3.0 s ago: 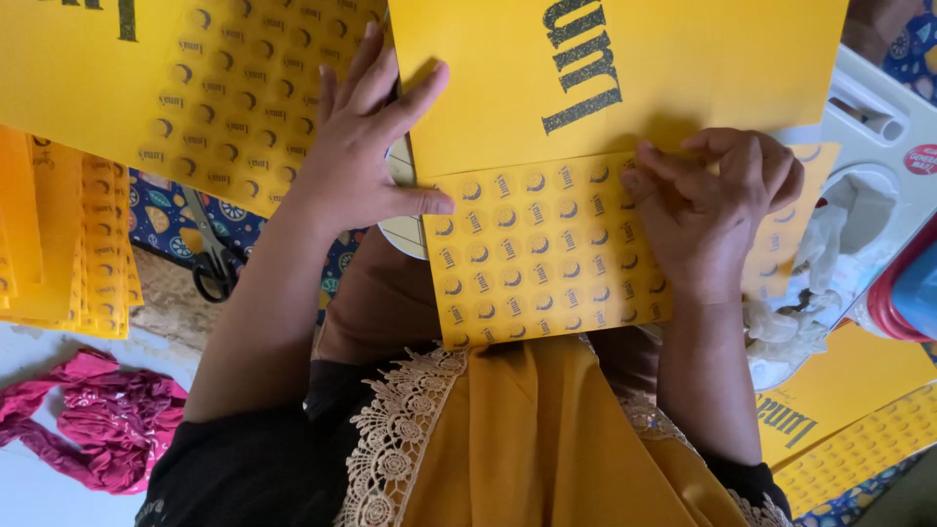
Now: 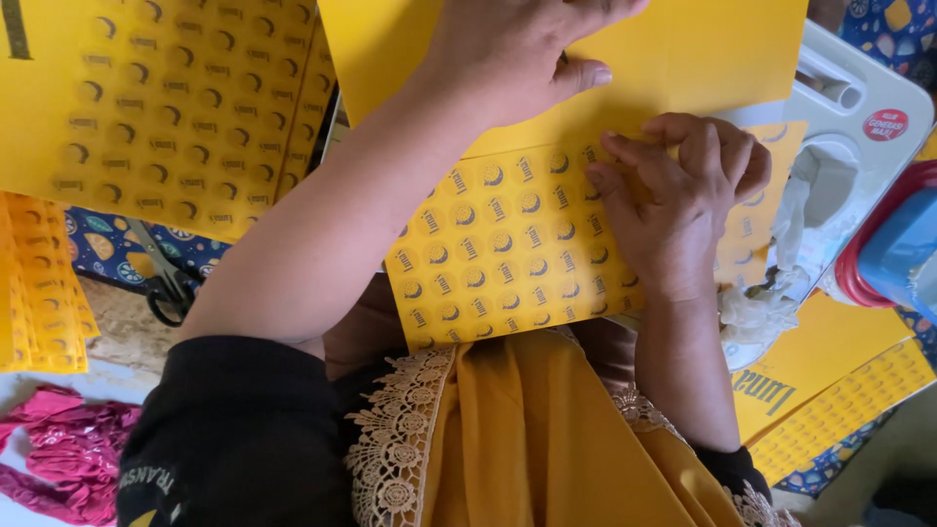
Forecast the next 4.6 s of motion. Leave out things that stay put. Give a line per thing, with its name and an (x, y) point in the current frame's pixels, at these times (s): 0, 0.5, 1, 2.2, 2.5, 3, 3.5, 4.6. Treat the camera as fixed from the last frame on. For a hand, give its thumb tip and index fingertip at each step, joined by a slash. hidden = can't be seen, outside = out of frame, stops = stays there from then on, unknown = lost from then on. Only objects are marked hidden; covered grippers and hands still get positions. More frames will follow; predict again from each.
yellow Luna's printed paper bag sheet: (571, 110) (566, 115) (558, 108) (548, 99) (548, 124) (549, 126) (550, 133) (545, 139)
right hand: (593, 159)/(606, 141) (603, 168)/(609, 141) (598, 184)/(610, 137) (680, 179)/(719, 134) (652, 176)/(697, 174) (629, 190)/(668, 190) (639, 178)/(668, 219) (612, 183)/(658, 210)

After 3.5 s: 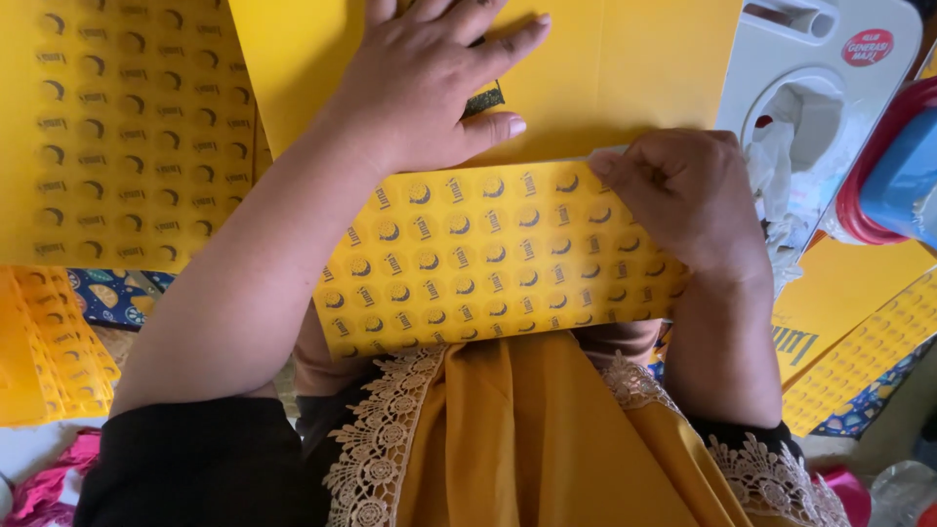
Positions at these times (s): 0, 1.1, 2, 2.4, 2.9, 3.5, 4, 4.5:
left hand: (518, 128)/(542, 21) (488, 187)/(537, 21) (489, 184)/(539, 23) (489, 186)/(539, 22) (490, 186)/(540, 22) (487, 188)/(540, 20) (489, 189)/(538, 24) (379, 41)/(377, 4)
right hand: (597, 156)/(633, 194) (574, 164)/(628, 184) (576, 156)/(631, 187) (578, 155)/(630, 188) (585, 171)/(640, 158) (598, 173)/(627, 155) (509, 236)/(540, 169) (510, 232)/(534, 170)

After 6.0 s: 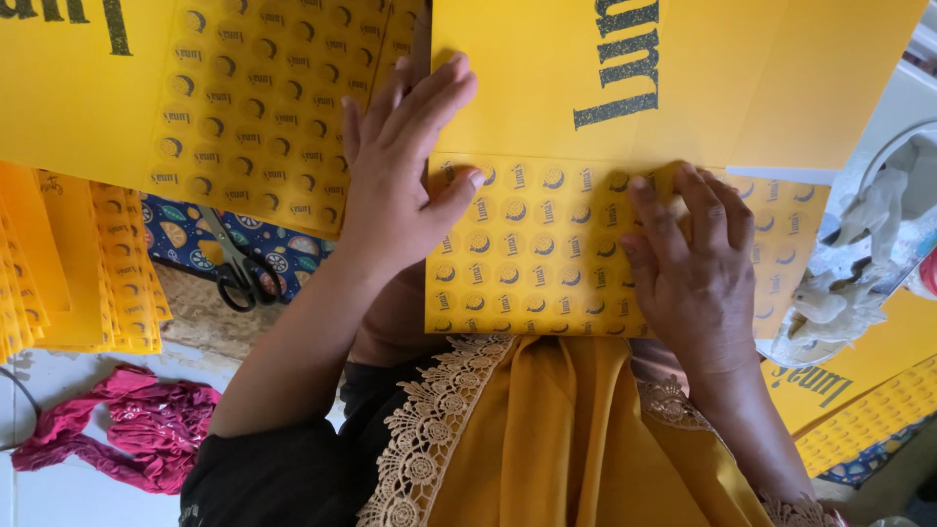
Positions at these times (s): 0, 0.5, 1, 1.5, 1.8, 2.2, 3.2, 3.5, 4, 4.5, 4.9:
yellow Luna's printed paper bag sheet: (644, 124) (639, 128) (642, 134) (629, 135) (625, 134) (641, 136) (635, 139) (629, 142) (630, 137) (640, 138) (625, 135)
larger crumpled white tissue: (876, 209) (876, 209) (876, 209) (876, 209) (876, 209) (876, 209) (913, 240) (855, 200) (656, 189) (470, 170) (634, 173)
left hand: (479, 170)/(467, 83) (514, 241)/(525, 193) (526, 247)/(532, 189) (545, 241)/(579, 189) (550, 241)/(577, 194) (538, 243)/(565, 196) (531, 259)/(566, 212) (528, 258)/(560, 200) (532, 252)/(551, 211) (534, 261)/(509, 243) (539, 263)/(521, 223)
right hand: (630, 228)/(639, 184) (621, 229)/(630, 185) (626, 249)/(635, 202) (622, 255)/(638, 214) (621, 250)/(631, 213) (623, 248)/(634, 215) (888, 212)/outside (871, 211)/(874, 223) (632, 241)/(648, 187) (482, 221)/(436, 177) (633, 217)/(621, 175)

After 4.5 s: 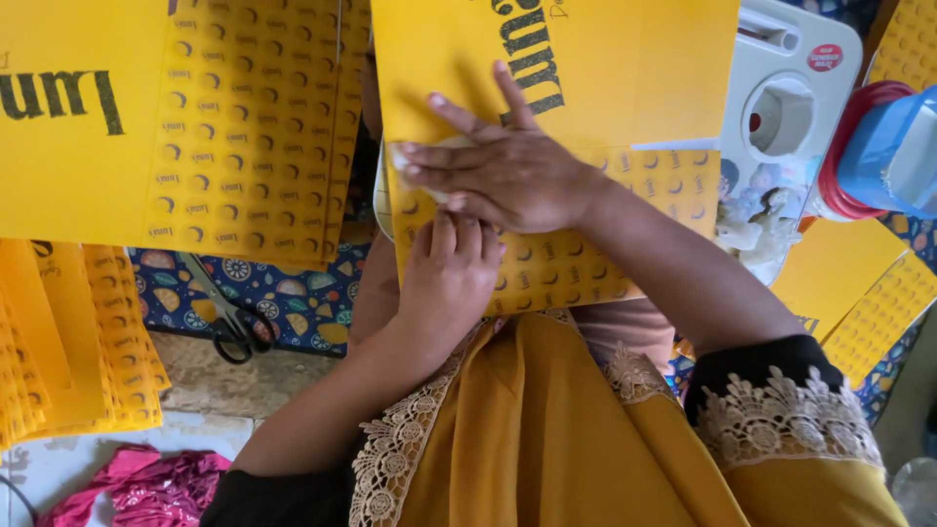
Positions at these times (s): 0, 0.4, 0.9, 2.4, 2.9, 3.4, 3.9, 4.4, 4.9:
yellow Luna's printed paper bag sheet: (556, 111) (549, 118) (556, 116) (559, 117) (553, 113) (552, 116) (543, 133) (539, 135) (570, 137)
larger crumpled white tissue: (427, 161) (561, 149) (712, 150) (787, 152) stops
smaller crumpled off-white tissue: (754, 234) (754, 234) (754, 234) (754, 234) (754, 234) (754, 234) (754, 234) (723, 196) (686, 152)
left hand: (499, 234)/(475, 225) (504, 237)/(480, 205) (511, 238)/(488, 206) (520, 232)/(493, 203) (518, 234)/(491, 208) (410, 126)/(378, 104) (398, 188)/(364, 158) (412, 162)/(384, 107) (436, 151)/(409, 103)
right hand: (445, 201)/(401, 174) (574, 185)/(555, 152) (739, 218)/(758, 188) (582, 235)/(594, 188) (725, 157)/(723, 135) (587, 241)/(609, 164) (601, 263)/(632, 191) (714, 233)/(735, 213) (698, 170)/(694, 159)

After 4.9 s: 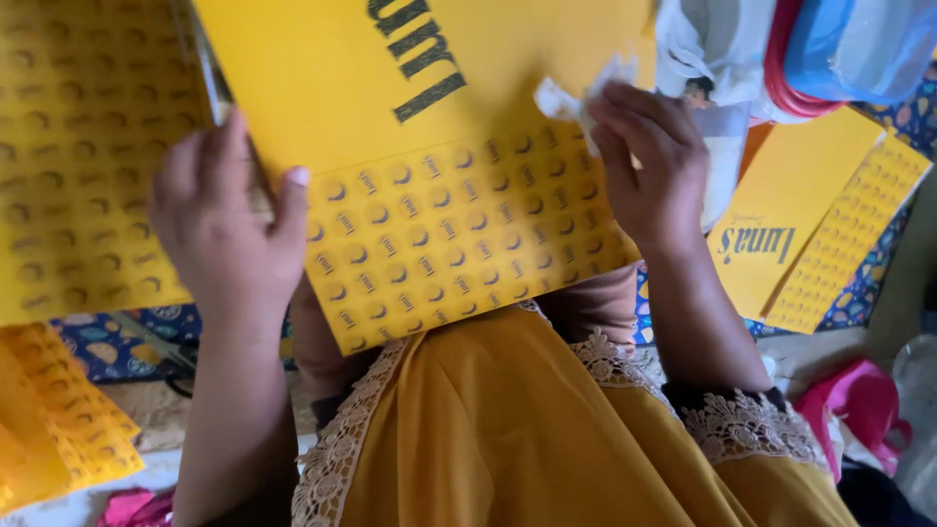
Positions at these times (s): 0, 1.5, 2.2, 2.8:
smaller crumpled off-white tissue: (583, 100) (494, 102) (273, 183) (280, 192)
left hand: (291, 163)/(237, 115) (315, 218)/(257, 138) (316, 231)/(267, 142) (320, 230)/(259, 143)
right hand: (599, 119)/(593, 107) (515, 231)/(511, 141) (321, 293)/(297, 215) (332, 299)/(308, 223)

